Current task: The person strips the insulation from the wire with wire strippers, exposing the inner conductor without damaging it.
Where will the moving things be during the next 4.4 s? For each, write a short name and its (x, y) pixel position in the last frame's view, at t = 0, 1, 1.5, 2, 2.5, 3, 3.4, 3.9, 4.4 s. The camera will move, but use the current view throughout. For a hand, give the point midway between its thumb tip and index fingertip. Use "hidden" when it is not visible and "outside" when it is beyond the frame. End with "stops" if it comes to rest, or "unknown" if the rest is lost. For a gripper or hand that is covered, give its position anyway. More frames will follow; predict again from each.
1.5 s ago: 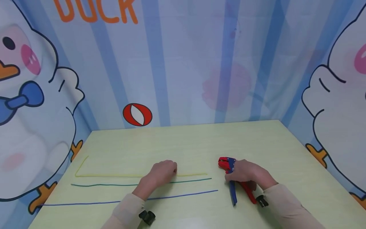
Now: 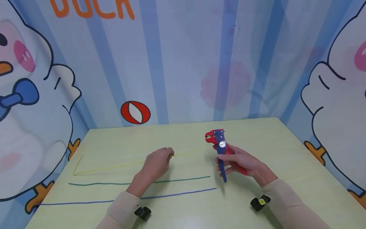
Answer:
yellow wire: (129, 165) (132, 161) (133, 160) (134, 159) stops
right hand: (213, 150) (213, 160) (213, 161) stops

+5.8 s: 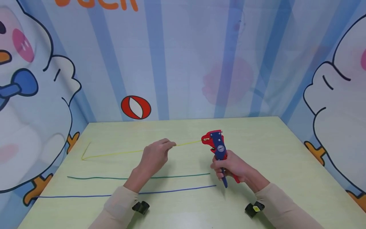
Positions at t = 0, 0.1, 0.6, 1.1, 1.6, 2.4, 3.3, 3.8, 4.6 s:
red and blue wire stripper: (221, 152) (221, 152) (221, 152) (220, 152) (221, 152) (224, 150) (228, 146) (228, 146) (226, 148)
yellow wire: (134, 152) (134, 152) (134, 152) (134, 152) (134, 152) (135, 152) (131, 164) stops
left hand: (174, 144) (173, 144) (173, 144) (173, 144) (174, 145) (175, 145) (175, 158) (176, 166) (175, 158)
right hand: (210, 160) (210, 161) (210, 160) (210, 160) (209, 157) (213, 154) (216, 149) (217, 149) (215, 153)

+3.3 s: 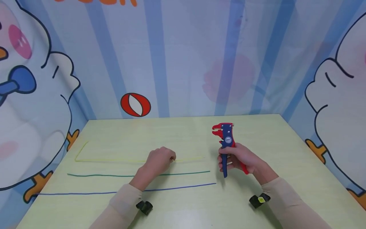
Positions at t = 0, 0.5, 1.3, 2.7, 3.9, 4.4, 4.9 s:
red and blue wire stripper: (228, 144) (228, 144) (226, 147) (224, 152) (226, 147) stops
green wire: (138, 176) (139, 176) (136, 169) (140, 157) (138, 162) (137, 169) (136, 171)
left hand: (175, 156) (176, 164) (175, 156) (175, 148) (176, 155) (174, 163) (174, 168)
right hand: (216, 148) (216, 147) (215, 151) (214, 160) (215, 151) stops

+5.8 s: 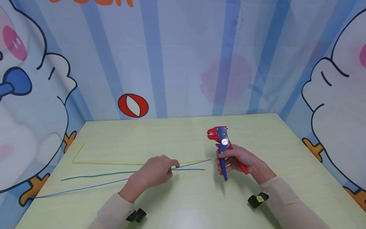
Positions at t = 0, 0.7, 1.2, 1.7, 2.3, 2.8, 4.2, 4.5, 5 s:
blue wire: (123, 180) (123, 171) (124, 171) (124, 170) (125, 170) (125, 169) (125, 167) stops
left hand: (175, 166) (173, 151) (174, 152) (174, 151) (173, 152) (173, 151) (171, 149) stops
right hand: (215, 151) (216, 157) (215, 160) (215, 160) (214, 159) (214, 159) (211, 158) stops

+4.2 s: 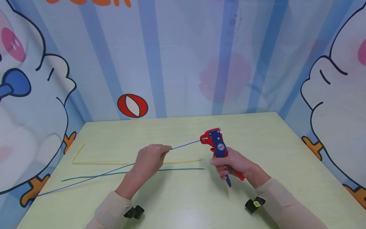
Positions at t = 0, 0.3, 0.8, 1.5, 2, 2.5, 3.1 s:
blue wire: (125, 167) (124, 164) (123, 164) (124, 166) (124, 166) (124, 166) (124, 176)
left hand: (171, 149) (169, 147) (169, 147) (169, 148) (169, 148) (169, 148) (173, 163)
right hand: (210, 158) (209, 159) (210, 160) (211, 159) (211, 160) (215, 152) (220, 152)

